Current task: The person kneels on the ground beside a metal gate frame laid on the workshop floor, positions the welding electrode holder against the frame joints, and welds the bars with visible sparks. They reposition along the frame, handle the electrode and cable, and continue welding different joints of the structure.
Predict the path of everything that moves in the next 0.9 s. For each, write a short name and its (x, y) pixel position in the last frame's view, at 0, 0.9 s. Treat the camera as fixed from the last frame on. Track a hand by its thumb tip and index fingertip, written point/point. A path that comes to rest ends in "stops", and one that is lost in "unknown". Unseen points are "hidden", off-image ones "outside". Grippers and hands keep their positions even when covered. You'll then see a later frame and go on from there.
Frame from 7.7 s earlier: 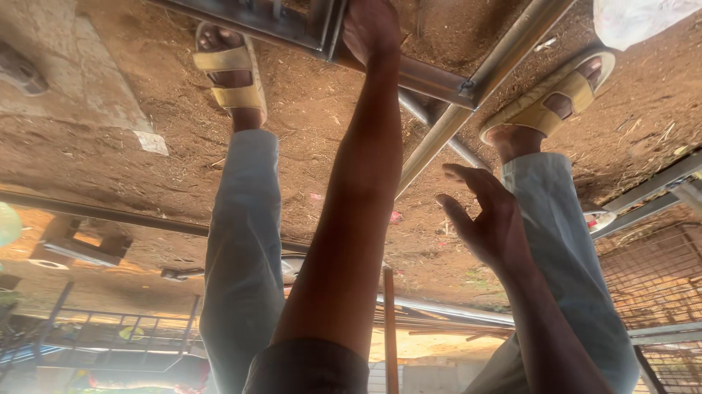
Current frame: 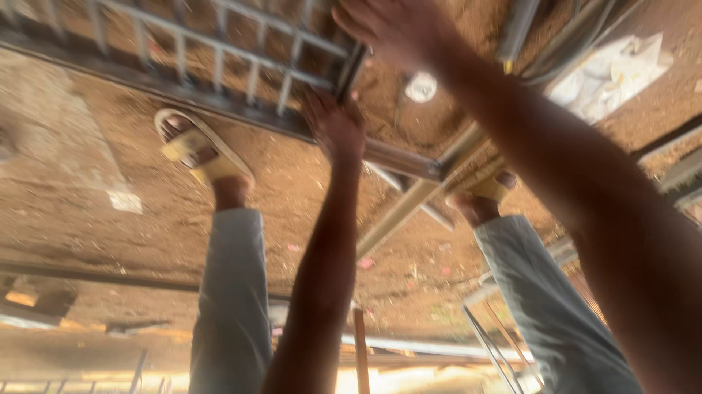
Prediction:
left hand: (348, 88)/(310, 79) (414, 180)/(391, 139)
right hand: (390, 43)/(345, 10) (383, 161)/(397, 135)

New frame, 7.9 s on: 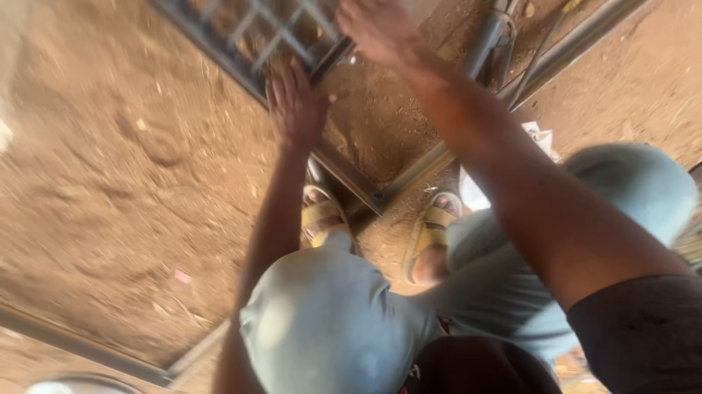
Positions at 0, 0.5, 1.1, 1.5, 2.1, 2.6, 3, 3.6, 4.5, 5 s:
welding electrode holder with cable: (489, 35) (489, 35) (460, 14) (488, 12) (500, 19) (433, 50) (428, 21) (412, 16) (411, 27) (416, 29)
left hand: (333, 83)/(289, 50) (307, 78)/(273, 77) (304, 76)/(274, 73) (316, 60)/(288, 55) (446, 34)/(428, 1) (316, 72)/(281, 69) (298, 76)/(275, 43) (295, 87)/(291, 60) stops
right hand: (356, 33)/(333, 4) (398, 44)/(443, 17) (425, 33)/(463, 23) (476, 6)/outside (468, 4)/outside (400, 28)/(409, 35) outside/(402, 5) outside (359, 22)/(396, 30) (397, 11)/(389, 22)

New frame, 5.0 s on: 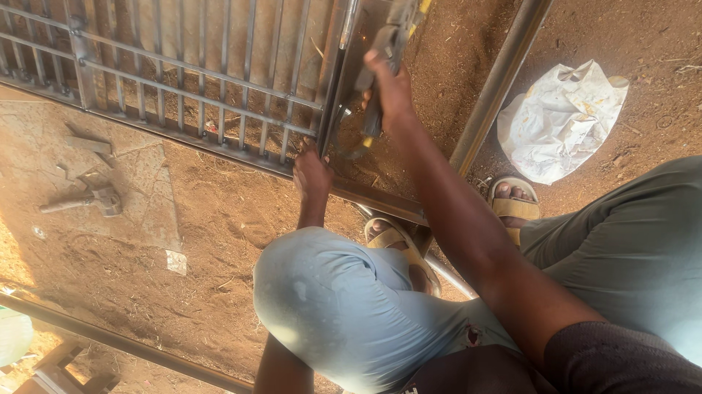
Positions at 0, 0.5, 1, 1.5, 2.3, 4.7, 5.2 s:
welding electrode holder with cable: (384, 60) (381, 56) (390, 62) (380, 67) (403, 69) (512, 77) (501, 79)
left hand: (328, 153)/(313, 137) (328, 153)/(305, 128) stops
right hand: (366, 55)/(373, 62) (346, 73)/(394, 51) (384, 48)/(380, 64) (356, 89)/(390, 65) (361, 85)/(404, 62) (465, 83)/(528, 67) (447, 89)/(513, 74)

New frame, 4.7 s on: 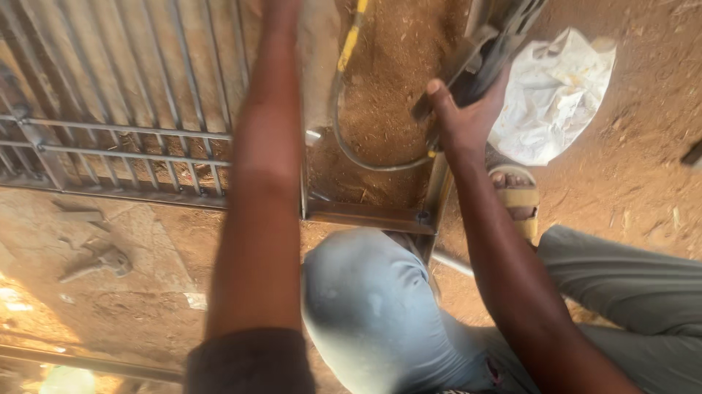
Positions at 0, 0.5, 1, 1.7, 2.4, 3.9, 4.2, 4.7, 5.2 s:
welding electrode holder with cable: (483, 63) (471, 67) (427, 73) (364, 76) (338, 72) (339, 52) (331, 65) (342, 54) (335, 59)
right hand: (430, 87)/(499, 44) (414, 92)/(484, 55) (381, 100)/(436, 61) (332, 108)/(360, 73) (303, 97)/(339, 61) (298, 78)/(342, 42) (303, 74)/(337, 40) (306, 75)/(332, 45) (303, 81)/(330, 52)

